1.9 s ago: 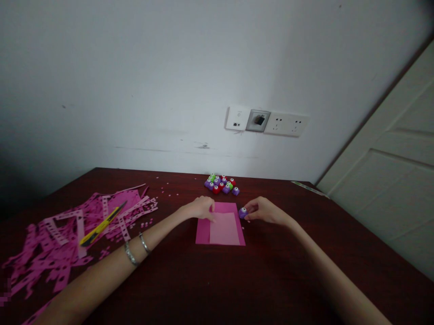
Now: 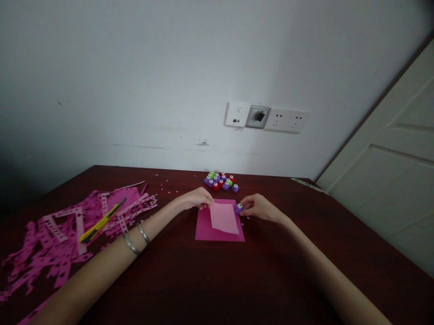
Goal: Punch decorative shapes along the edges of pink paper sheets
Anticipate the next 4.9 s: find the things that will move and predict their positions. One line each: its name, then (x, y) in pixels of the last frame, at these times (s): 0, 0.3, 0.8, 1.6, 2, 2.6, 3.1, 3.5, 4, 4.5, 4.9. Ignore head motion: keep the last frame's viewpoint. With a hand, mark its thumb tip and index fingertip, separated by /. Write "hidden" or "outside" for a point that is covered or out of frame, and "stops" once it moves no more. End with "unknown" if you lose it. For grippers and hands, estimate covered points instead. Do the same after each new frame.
left hand: (212, 205)/(214, 207) (212, 205)/(214, 207) (213, 205)/(214, 207) (212, 205)/(214, 207) (213, 206)/(214, 208) (214, 207)/(216, 211) (217, 210)/(215, 206) (220, 204)/(221, 206) (237, 199)/(228, 213) (241, 208)/(229, 216) (238, 207)/(229, 216)
right hand: (240, 214)/(238, 210) (239, 215)/(237, 211) (239, 215)/(237, 211) (239, 214)/(237, 210) (239, 215)/(236, 210) (236, 216)/(234, 211) (237, 216)/(234, 210) (238, 200)/(245, 214) (232, 208)/(244, 219) stops

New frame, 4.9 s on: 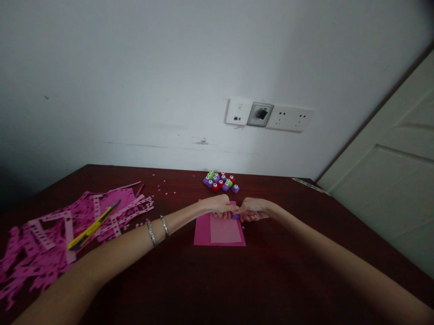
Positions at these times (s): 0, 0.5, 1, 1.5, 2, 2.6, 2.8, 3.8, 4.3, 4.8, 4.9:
purple craft punch: (235, 216) (235, 214) (234, 214) (234, 214) (248, 209) stops
left hand: (239, 208)/(229, 219) (238, 208)/(228, 212) (230, 236)/(220, 223) (227, 238)/(219, 223) (225, 238)/(219, 220) (224, 237)/(217, 218) (223, 226)/(217, 210) (206, 185)/(204, 186) (206, 184)/(203, 186) (205, 184)/(203, 185) (206, 189)/(204, 189)
right hand: (234, 213)/(243, 220) (232, 212)/(245, 217) (238, 216)/(240, 211) (238, 217)/(235, 212) (251, 213)/(249, 208) (263, 204)/(260, 202) (262, 205)/(260, 205) stops

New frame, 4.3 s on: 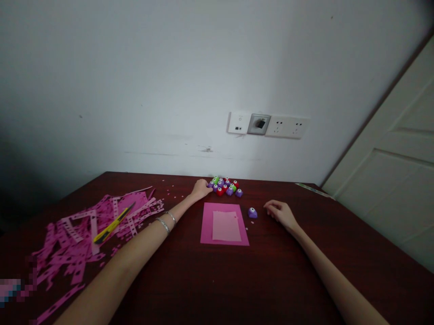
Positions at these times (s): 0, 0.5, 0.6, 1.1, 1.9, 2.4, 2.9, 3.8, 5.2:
purple craft punch: (210, 185) (211, 183) (213, 187) (221, 195) (231, 200) (238, 200) (247, 213) (245, 218) (246, 219)
left hand: (211, 189)/(209, 191) (211, 188)/(209, 189) (212, 192)/(210, 192) (220, 201)/(220, 199) (228, 208)/(234, 202) (230, 209)/(237, 204) unknown
right hand: (267, 206)/(265, 208) (266, 207)/(264, 209) (265, 207)/(263, 209) (237, 204)/(233, 199) (233, 208)/(229, 199) (235, 206)/(235, 203) (248, 220)/(245, 213) (248, 223)/(243, 219) (248, 224)/(245, 221)

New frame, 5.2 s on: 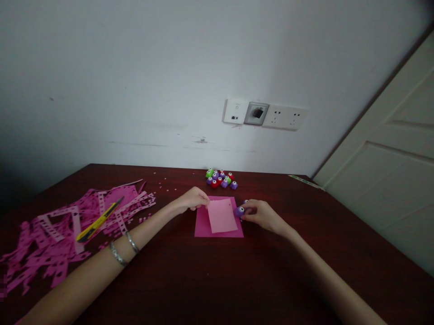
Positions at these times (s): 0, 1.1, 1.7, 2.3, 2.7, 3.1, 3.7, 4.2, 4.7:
light pink paper sheet: (222, 216) (222, 218) (222, 219) (222, 220) (223, 220) (223, 219) (224, 223) stops
left hand: (211, 204)/(209, 207) (212, 206)/(211, 209) (212, 206)/(211, 209) (213, 207)/(212, 210) (213, 207)/(213, 210) (213, 206)/(211, 209) (212, 209)/(215, 212) (219, 213)/(217, 209) (219, 208)/(218, 208)

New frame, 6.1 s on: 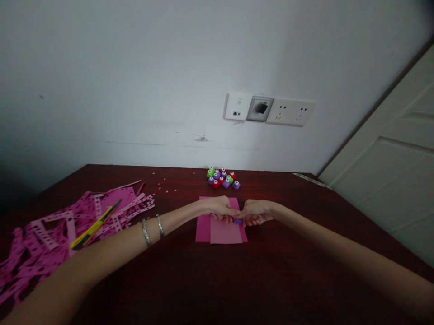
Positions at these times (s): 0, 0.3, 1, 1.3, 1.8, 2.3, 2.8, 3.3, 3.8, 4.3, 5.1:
purple craft punch: (238, 221) (238, 220) (238, 216) (239, 216) (243, 213) (251, 209) (252, 207) stops
red craft punch: (216, 185) (216, 185) (216, 185) (216, 185) (216, 185) (216, 185) (216, 185) (216, 185) (215, 184) (215, 185) (215, 198)
left hand: (243, 214)/(230, 223) (242, 214)/(230, 223) (223, 230)/(218, 217) (222, 229)/(218, 217) (221, 229)/(217, 218) (221, 229)/(218, 218) (221, 230)/(218, 218) (219, 220)/(217, 216) (217, 188)/(212, 187) (217, 188)/(212, 189) (213, 203)/(213, 199)
right hand: (234, 218)/(244, 225) (232, 217)/(245, 226) (237, 220)/(245, 219) (239, 222)/(245, 218) (244, 216)/(244, 216) (252, 212)/(253, 213) (246, 207)/(249, 212) (239, 211)/(240, 218) stops

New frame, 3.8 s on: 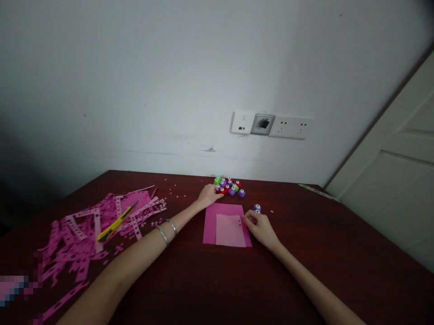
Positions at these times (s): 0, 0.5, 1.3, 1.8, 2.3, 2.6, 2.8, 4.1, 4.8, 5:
red craft punch: (222, 191) (222, 192) (222, 202) (231, 217) (235, 223) (249, 218) (253, 220) (248, 223) stops
left hand: (223, 195)/(219, 194) (223, 195)/(219, 196) (220, 207)/(220, 204) (226, 221)/(228, 216) (230, 230)/(234, 223) (220, 215)/(219, 212) (221, 217)/(217, 215) (221, 215)/(219, 215) (219, 212)/(218, 212) (219, 211)/(218, 212)
right hand: (244, 216)/(246, 224) (244, 215)/(246, 223) (243, 217)/(246, 223) (239, 224)/(236, 215) (239, 230)/(238, 225) (251, 224)/(252, 221) (255, 225)/(255, 222) (251, 229)/(251, 224) stops

